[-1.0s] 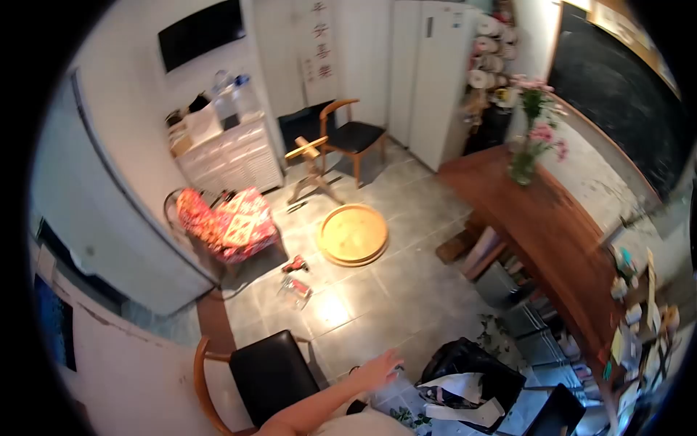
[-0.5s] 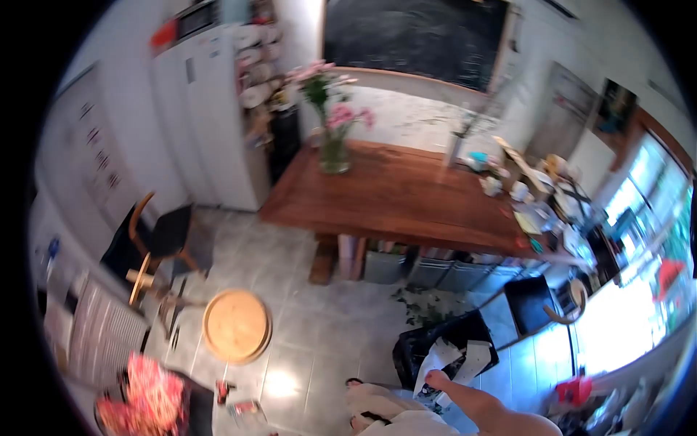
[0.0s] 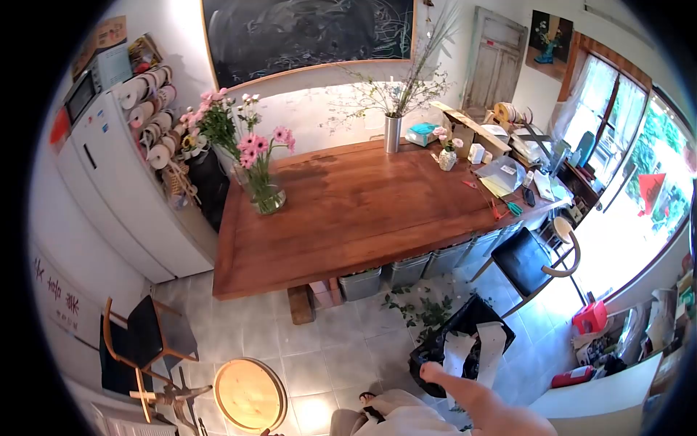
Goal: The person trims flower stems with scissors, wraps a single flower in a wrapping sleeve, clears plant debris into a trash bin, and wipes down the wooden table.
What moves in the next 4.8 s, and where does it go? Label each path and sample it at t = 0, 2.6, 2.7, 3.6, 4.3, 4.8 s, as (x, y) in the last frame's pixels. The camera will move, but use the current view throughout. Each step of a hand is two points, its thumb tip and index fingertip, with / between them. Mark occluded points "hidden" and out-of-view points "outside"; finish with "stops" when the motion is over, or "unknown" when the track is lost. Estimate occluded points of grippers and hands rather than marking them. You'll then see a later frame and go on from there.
white paper tissue: hidden hidden hidden (396, 203) (481, 204) (477, 238)

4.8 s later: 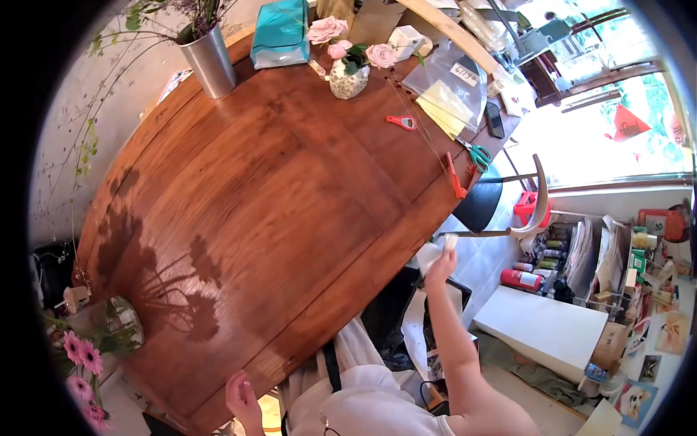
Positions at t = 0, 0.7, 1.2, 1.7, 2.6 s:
white paper tissue: (433, 253) (433, 210) (397, 181) (284, 217) outside
left hand: (244, 383)/(245, 377) (252, 372)/(252, 365) (251, 384)/(249, 378) (242, 424)/(237, 419) outside
right hand: (439, 249)/(435, 242) (433, 211)/(446, 198) (399, 193)/(396, 183) (294, 222)/(292, 218) outside

